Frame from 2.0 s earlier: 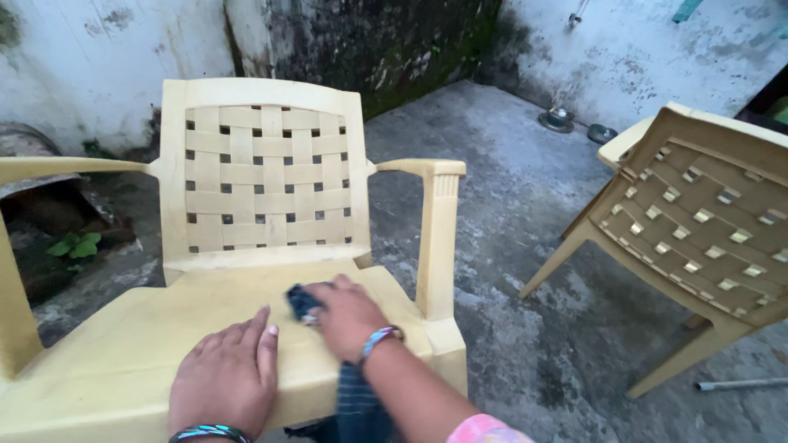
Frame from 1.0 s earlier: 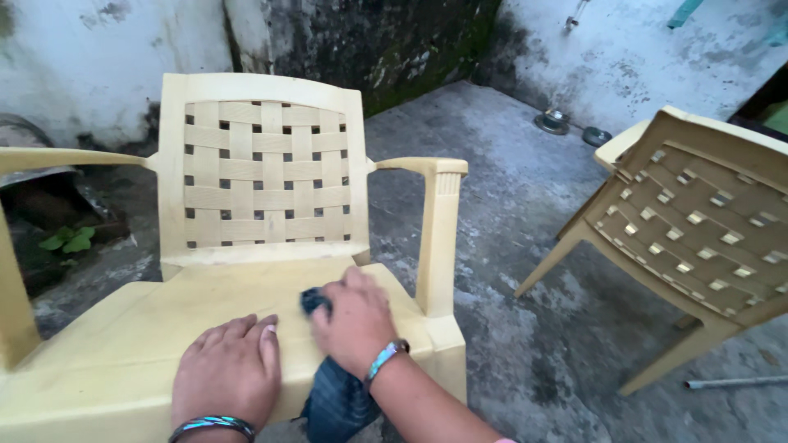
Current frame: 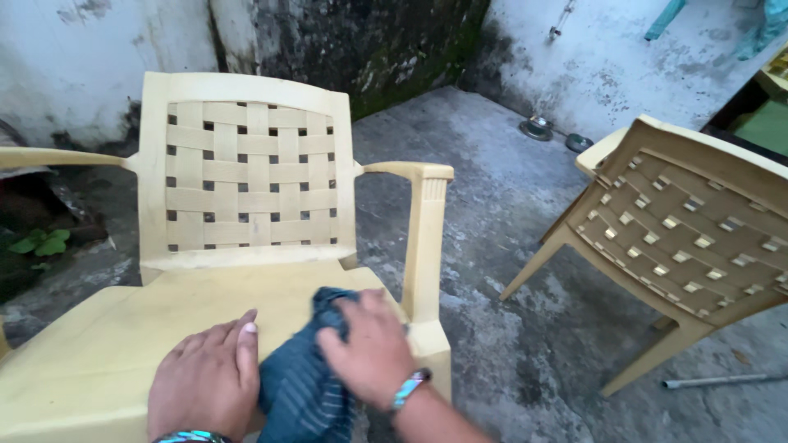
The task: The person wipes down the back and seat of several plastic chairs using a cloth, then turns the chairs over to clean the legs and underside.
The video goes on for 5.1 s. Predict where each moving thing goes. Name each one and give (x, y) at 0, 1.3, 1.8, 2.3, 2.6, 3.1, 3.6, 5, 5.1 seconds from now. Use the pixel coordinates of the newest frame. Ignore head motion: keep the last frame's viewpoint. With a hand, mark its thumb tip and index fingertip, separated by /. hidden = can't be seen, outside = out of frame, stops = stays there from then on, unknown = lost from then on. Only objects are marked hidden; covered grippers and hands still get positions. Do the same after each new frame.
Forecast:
dark blue striped cloth: (308, 369) (405, 353) (401, 344) (411, 339) (421, 302) (391, 288) (351, 303) (348, 315) (343, 319)
beige plastic armchair: (244, 263) (249, 263) (251, 258) (249, 250) (232, 243) (245, 242) (248, 245) (295, 218) (294, 221)
left hand: (247, 332)/(246, 315) (254, 322)/(250, 314) (281, 329)/(256, 309) (272, 327)/(261, 306) (301, 330)/(285, 301) (331, 310)/(312, 279) (319, 305)/(304, 311) (306, 298)/(304, 270) (304, 297)/(303, 272)
right hand: (326, 331)/(338, 306) (427, 311)/(439, 285) (397, 279)/(447, 256) (404, 271)/(443, 249) (405, 248)/(428, 231) (394, 256)/(420, 219) (351, 337)/(339, 275) (340, 374)/(342, 304) (340, 378)/(337, 305)

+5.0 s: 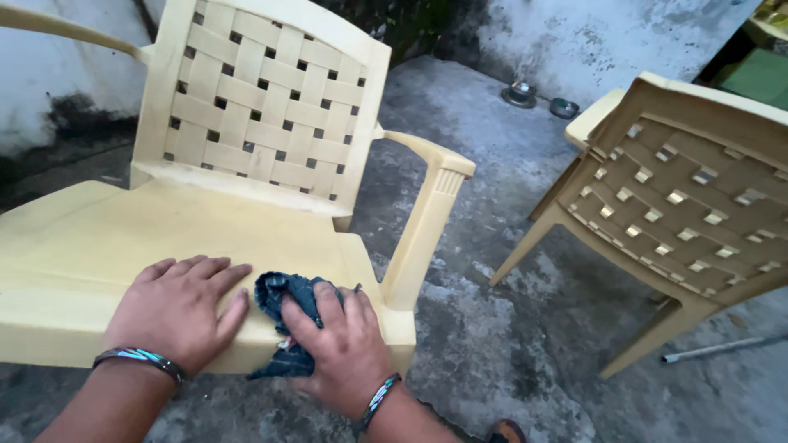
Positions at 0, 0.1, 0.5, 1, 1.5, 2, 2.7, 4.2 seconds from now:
dark blue striped cloth: (293, 315) (288, 321) (228, 343) (348, 350) (270, 279) (40, 343) outside (470, 12)
beige plastic armchair: (236, 203) (236, 207) (181, 228) (184, 241) (166, 229) (166, 229) (160, 231) (398, 113)
left hand: (241, 298)/(243, 264) (241, 297)/(243, 267) (186, 321)/(198, 298) (292, 371)/(286, 338) (250, 258)/(243, 263) (40, 315)/outside outside outside
right hand: (289, 386)/(282, 304) (289, 390)/(276, 305) (236, 398)/(212, 347) (361, 375)/(330, 352) (278, 282)/(265, 235) (50, 349)/(42, 286) outside outside

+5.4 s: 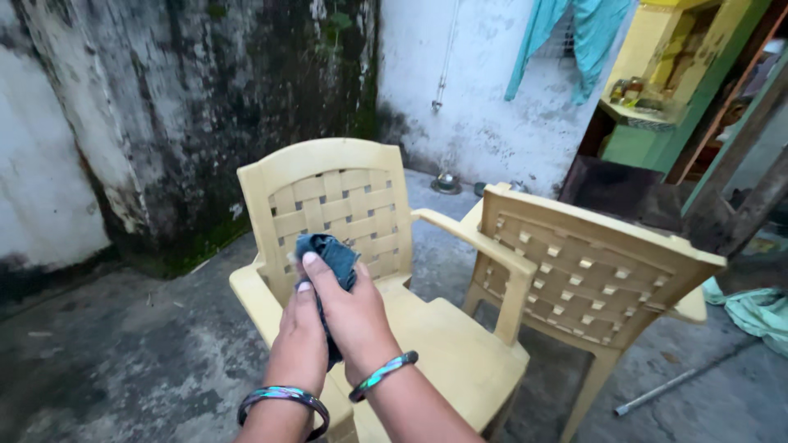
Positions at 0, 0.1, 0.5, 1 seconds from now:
dark blue striped cloth: (327, 273) (324, 268) (351, 303) (320, 333)
left hand: (302, 287)/(306, 277) (312, 282)/(320, 280) (325, 320)/(324, 297) (253, 319)/(320, 299)
right hand: (314, 256)/(312, 262) (340, 243)/(308, 257) (393, 305)/(337, 302) (338, 363)/(270, 336)

